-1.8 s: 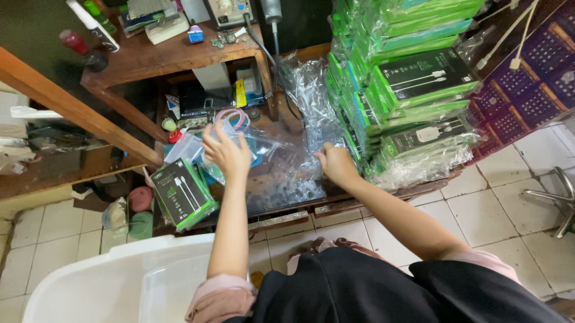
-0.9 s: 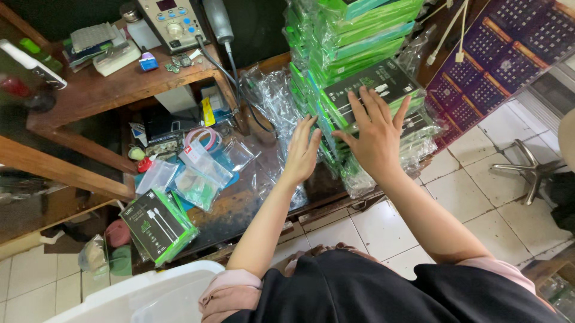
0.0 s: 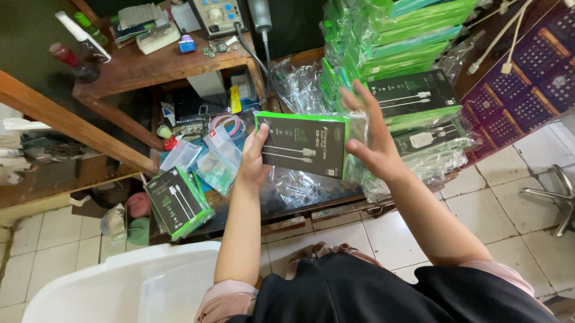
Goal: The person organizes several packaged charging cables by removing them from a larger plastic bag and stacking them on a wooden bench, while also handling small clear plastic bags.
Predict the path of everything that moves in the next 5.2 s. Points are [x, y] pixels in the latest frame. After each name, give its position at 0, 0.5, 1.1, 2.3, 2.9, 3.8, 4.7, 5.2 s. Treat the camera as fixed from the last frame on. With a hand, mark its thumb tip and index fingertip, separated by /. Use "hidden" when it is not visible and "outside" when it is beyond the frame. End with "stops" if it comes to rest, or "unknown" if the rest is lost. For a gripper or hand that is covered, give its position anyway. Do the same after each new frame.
black and green cable box: [302, 144] [267, 142] [272, 138] [303, 157] [330, 153] [341, 167] [311, 151] [315, 144]
crinkled clear plastic sleeve: [311, 144] [278, 143] [276, 149] [294, 98] [296, 83] [304, 77] [285, 98] [285, 98]
clear plastic bag: [295, 187] [295, 187] [295, 187] [295, 187] [295, 187] [295, 187] [268, 182] [208, 238]
left hand: [261, 126]/[278, 123] [225, 121]/[228, 114] [258, 110]/[254, 110] [298, 63]/[288, 56] [311, 125]/[306, 128] [338, 117]/[322, 98] [293, 198]/[280, 176] [272, 187]/[265, 190]
right hand: [346, 144]/[359, 84] [309, 165]/[313, 145] [297, 187]/[288, 164] [317, 174]/[307, 165] [342, 160]/[332, 158] [345, 167]/[343, 165] [328, 155]/[334, 145] [332, 153]/[338, 139]

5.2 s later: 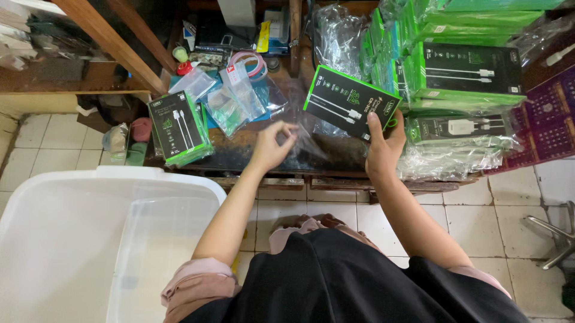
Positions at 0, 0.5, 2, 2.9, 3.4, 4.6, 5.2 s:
black and green cable box: [351, 105] [377, 93] [420, 56] [400, 59] [396, 58] [377, 57] [373, 64]
clear plastic bag: [299, 135] [299, 105] [278, 143] [281, 165] [274, 168] [265, 139] [266, 139]
left hand: [294, 137]/[287, 138] [294, 75]/[299, 64] [313, 108]/[309, 77] [310, 111]/[311, 65] [311, 117]/[317, 69] [303, 103]/[299, 48] [302, 94]/[297, 44]
right hand: [373, 116]/[383, 103] [401, 109]/[411, 98] [476, 59]/[479, 29] [455, 51]/[444, 27] [456, 46]/[436, 31] [431, 43]/[417, 22] [424, 51]/[415, 24]

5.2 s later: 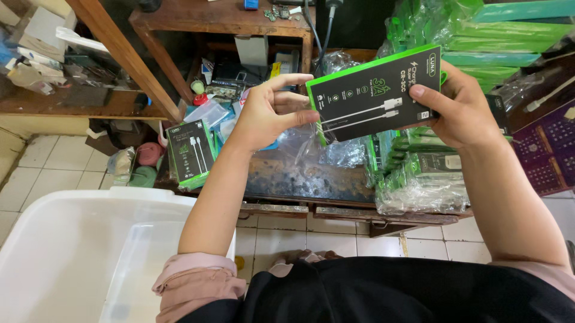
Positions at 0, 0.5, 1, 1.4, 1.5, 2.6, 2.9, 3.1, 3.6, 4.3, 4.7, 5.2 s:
black and green cable box: [375, 97] [374, 104] [372, 97] [371, 95] [368, 95] [361, 108] [364, 110] [367, 109] [367, 108] [327, 152] [335, 170] [337, 173]
clear plastic bag: [301, 145] [296, 147] [297, 152] [286, 157] [283, 155] [288, 146] [294, 141] [294, 144] [300, 140] [302, 142] [307, 152] [298, 146]
left hand: [315, 119]/[312, 78] [307, 118]/[305, 76] [307, 102]/[303, 83] [313, 110]/[294, 84] [313, 119]/[298, 87] [306, 122]/[293, 82] [302, 121]/[294, 78] [307, 121]/[296, 73] [302, 125]/[298, 74] [323, 106]/[308, 84] [321, 150]/[313, 136] [319, 142]/[320, 95]
right hand: [417, 88]/[409, 67] [415, 98]/[409, 73] [413, 94]/[405, 71] [410, 91]/[400, 77] [407, 90]/[396, 79] [399, 103]/[393, 83] [400, 107]/[397, 84] [405, 107]/[401, 83] [404, 105]/[402, 79] [353, 153]/[341, 134] [358, 166]/[341, 146] [358, 174]/[337, 154]

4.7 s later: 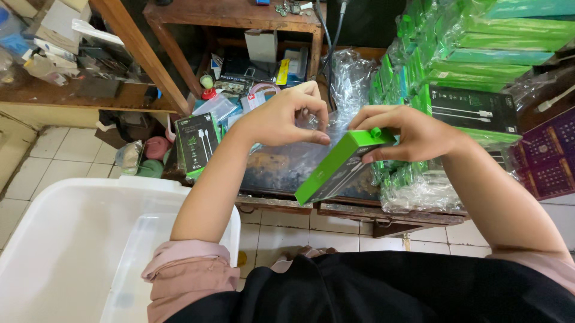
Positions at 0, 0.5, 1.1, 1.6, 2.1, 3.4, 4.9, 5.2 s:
black and green cable box: [341, 167] [343, 171] [397, 122] [426, 63] [399, 82] [393, 102] [373, 72] [373, 73]
clear plastic bag: [314, 148] [305, 142] [301, 133] [310, 132] [311, 142] [305, 139] [312, 138] [299, 142]
left hand: [328, 147]/[321, 132] [326, 138]/[329, 92] [320, 116]/[320, 107] [328, 123]/[326, 108] [323, 119]/[323, 111] [329, 108]/[328, 88] [340, 139]/[317, 57] [321, 114]/[308, 71]
right hand: [365, 164]/[349, 144] [365, 172]/[344, 151] [434, 124]/[425, 103] [475, 63]/[470, 50] [446, 74]/[435, 64] [432, 100]/[426, 79] [406, 52]/[411, 36] [414, 62]/[416, 52]

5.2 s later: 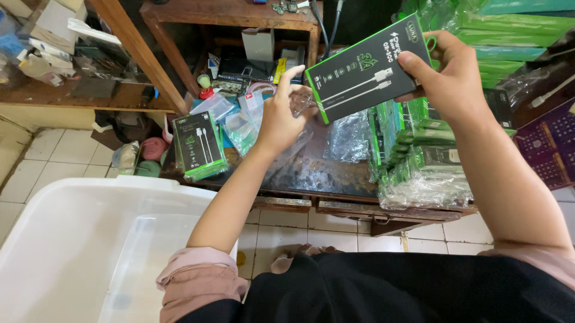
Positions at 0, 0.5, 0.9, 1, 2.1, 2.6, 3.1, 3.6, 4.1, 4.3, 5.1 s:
black and green cable box: [367, 70] [336, 168] [332, 163] [339, 162] [440, 30] [402, 30] [395, 37] [398, 39] [383, 61] [381, 65] [376, 73]
clear plastic bag: [295, 139] [295, 143] [318, 112] [327, 102] [298, 102] [300, 107] [298, 112] [297, 120] [299, 116] [296, 115] [293, 123]
left hand: [317, 111]/[303, 68] [318, 83]/[305, 75] [325, 73]/[323, 61] [291, 81]/[321, 54] [302, 83]/[296, 73] [307, 85]/[311, 79] [307, 89]/[311, 84] [307, 91]/[312, 92] [304, 83]/[311, 88] [302, 83]/[313, 85] [307, 95]/[311, 78]
right hand: [407, 58]/[409, 49] [343, 156]/[344, 144] [338, 151]/[327, 129] [348, 150]/[333, 130] [477, 53]/[477, 22] [447, 33]/[451, 13] [441, 34]/[439, 16] [444, 35]/[440, 21] [431, 54]/[428, 34] [426, 59]/[426, 37] [420, 67]/[420, 44]

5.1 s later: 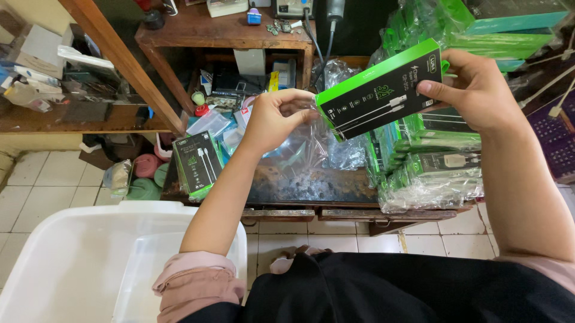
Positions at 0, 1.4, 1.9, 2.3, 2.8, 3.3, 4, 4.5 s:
black and green cable box: [379, 91] [363, 97] [354, 97] [348, 88] [351, 90] [341, 100] [336, 109] [327, 117]
clear plastic bag: [301, 142] [302, 150] [304, 156] [300, 158] [301, 161] [307, 157] [315, 145] [329, 108]
left hand: [314, 114]/[316, 98] [324, 128]/[320, 110] [302, 137]/[324, 106] [298, 133]/[345, 113] [309, 134]/[348, 123] [313, 122]/[344, 98] [301, 106]/[341, 96] [303, 115]/[347, 110]
right hand: [421, 84]/[420, 63] [398, 89]/[397, 66] [389, 85]/[385, 56] [382, 73]/[375, 41] [380, 77]/[372, 46] [369, 87]/[359, 59] [358, 89]/[359, 61] [353, 92]/[348, 69]

